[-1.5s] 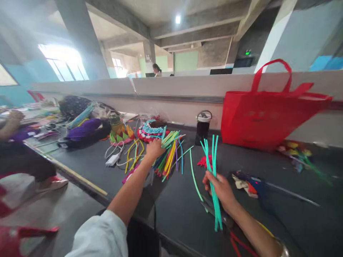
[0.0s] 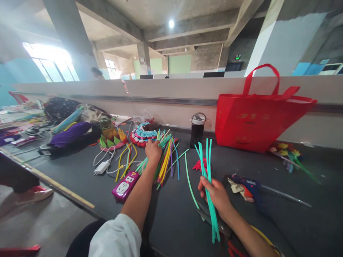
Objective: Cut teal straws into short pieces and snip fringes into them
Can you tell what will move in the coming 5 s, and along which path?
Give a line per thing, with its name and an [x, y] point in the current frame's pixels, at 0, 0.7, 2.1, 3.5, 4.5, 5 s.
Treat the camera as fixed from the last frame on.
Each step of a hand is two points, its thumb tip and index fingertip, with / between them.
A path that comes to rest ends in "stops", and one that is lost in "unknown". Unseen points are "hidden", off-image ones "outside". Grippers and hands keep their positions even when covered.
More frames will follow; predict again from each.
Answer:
bundle of teal pipe-cleaner straws: [209, 189] [209, 188] [178, 140] [284, 168] [262, 170] [239, 178]
pile of multicoloured pipe-cleaner straws: [163, 156] [163, 155] [156, 155] [160, 158] [163, 157] [161, 155]
left hand: [158, 146]/[159, 143] [155, 139]/[156, 139] [171, 143]/[172, 143] [222, 184]/[220, 192] [159, 153]/[159, 152] [155, 144]/[156, 149]
right hand: [201, 177]/[200, 189] [202, 176]/[201, 187] [172, 133]/[174, 132] [248, 163]/[243, 161] [244, 165]/[241, 164] [227, 166]/[224, 167]

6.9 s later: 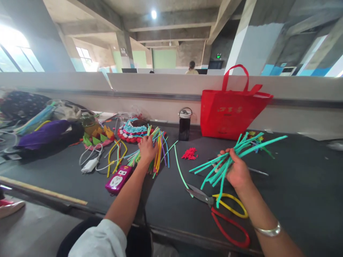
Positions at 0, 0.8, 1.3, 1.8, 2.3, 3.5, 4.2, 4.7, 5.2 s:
bundle of teal pipe-cleaner straws: [234, 158] [230, 159] [228, 160] [227, 160] [226, 152] [223, 138] [222, 144] [206, 148] [216, 140]
pile of multicoloured pipe-cleaner straws: [153, 149] [149, 149] [148, 148] [141, 145] stops
single pale green pipe-cleaner straw: [180, 171] [180, 171] [164, 167] hidden hidden hidden hidden hidden hidden
left hand: [157, 142]/[153, 136] [164, 152]/[167, 147] [161, 156]/[164, 154] [151, 147]/[155, 146] [199, 156]/[201, 147] [197, 163]/[198, 171] [188, 153]/[197, 157] [195, 158]/[198, 156] [195, 159]/[191, 168]
right hand: [229, 147]/[228, 152] [227, 146]/[225, 149] [226, 148]/[223, 151] [224, 148]/[221, 151] [218, 148]/[214, 150] [228, 117]/[225, 125] [238, 115]/[236, 123] [214, 122]/[211, 130] [225, 118]/[220, 129]

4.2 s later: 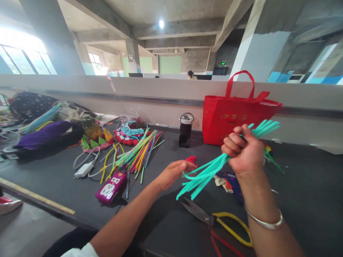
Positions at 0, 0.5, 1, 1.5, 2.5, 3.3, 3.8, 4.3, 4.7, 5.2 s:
bundle of teal pipe-cleaner straws: [225, 156] [207, 159] [219, 151] [198, 160] [254, 148] stops
left hand: [187, 164]/[197, 168] [194, 170]/[198, 167] [194, 170]/[189, 179] [184, 157]/[185, 161] [186, 160]/[184, 168] [193, 170]/[192, 175] [194, 173]/[191, 172] [193, 171]/[191, 172] [195, 179]/[191, 185] [190, 176]/[190, 177]
right hand: [243, 124]/[241, 133] [216, 131]/[213, 139] [228, 127]/[223, 139] [202, 133]/[197, 136] [264, 129]/[272, 136] [266, 133]/[271, 134] [266, 131]/[268, 132] [265, 132]/[266, 133] [263, 131]/[263, 133] [265, 126]/[264, 131]

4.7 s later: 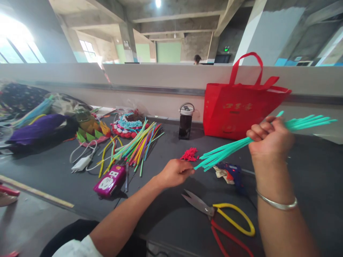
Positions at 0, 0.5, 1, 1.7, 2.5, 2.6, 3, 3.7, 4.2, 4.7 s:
bundle of teal pipe-cleaner straws: [260, 138] [260, 138] [218, 136] [186, 135] [186, 137] [183, 137] [185, 134] [186, 135] [182, 136] [181, 133]
left hand: [195, 173]/[191, 178] [190, 169]/[189, 170] [201, 180]/[202, 162] [190, 161]/[188, 164] [191, 167]/[188, 166] [189, 166]/[187, 166] [188, 160]/[187, 163] [189, 166]/[183, 170] stops
right hand: [270, 120]/[271, 122] [273, 114]/[273, 120] [211, 121]/[204, 126] [178, 147]/[178, 136] [181, 150]/[180, 152] [181, 151]/[180, 154] [180, 147]/[182, 147] [175, 153]/[176, 153] [177, 152]/[178, 155] [175, 154]/[175, 153]

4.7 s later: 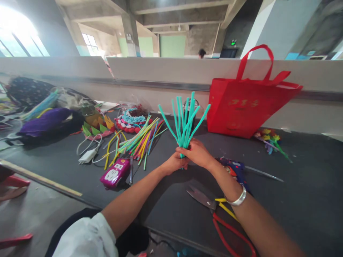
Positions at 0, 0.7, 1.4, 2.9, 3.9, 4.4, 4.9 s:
bundle of teal pipe-cleaner straws: [184, 128] [196, 128] [203, 133] [184, 133] [177, 130] stops
left hand: [192, 160]/[186, 164] [194, 157]/[191, 165] [193, 154]/[195, 164] [191, 158]/[190, 153] [181, 155]/[185, 155] stops
right hand: [178, 149]/[178, 148] [186, 135]/[183, 145] [210, 127]/[205, 123] [182, 146]/[187, 150] [189, 158]/[188, 157] [184, 162]/[185, 162] [182, 163]/[184, 164]

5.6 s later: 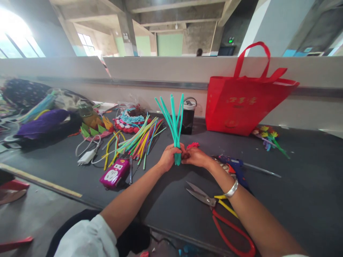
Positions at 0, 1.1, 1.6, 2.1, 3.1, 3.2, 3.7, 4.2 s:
bundle of teal pipe-cleaner straws: [176, 130] [176, 130] [176, 128] [180, 126] [179, 126] [177, 126] [173, 126] [160, 129]
left hand: [181, 153]/[184, 152] [182, 151]/[185, 150] [184, 149]/[185, 147] [185, 148]/[186, 148] [185, 147]/[185, 148] [184, 146]/[185, 146] [181, 143]/[182, 145] [171, 136]/[172, 139]

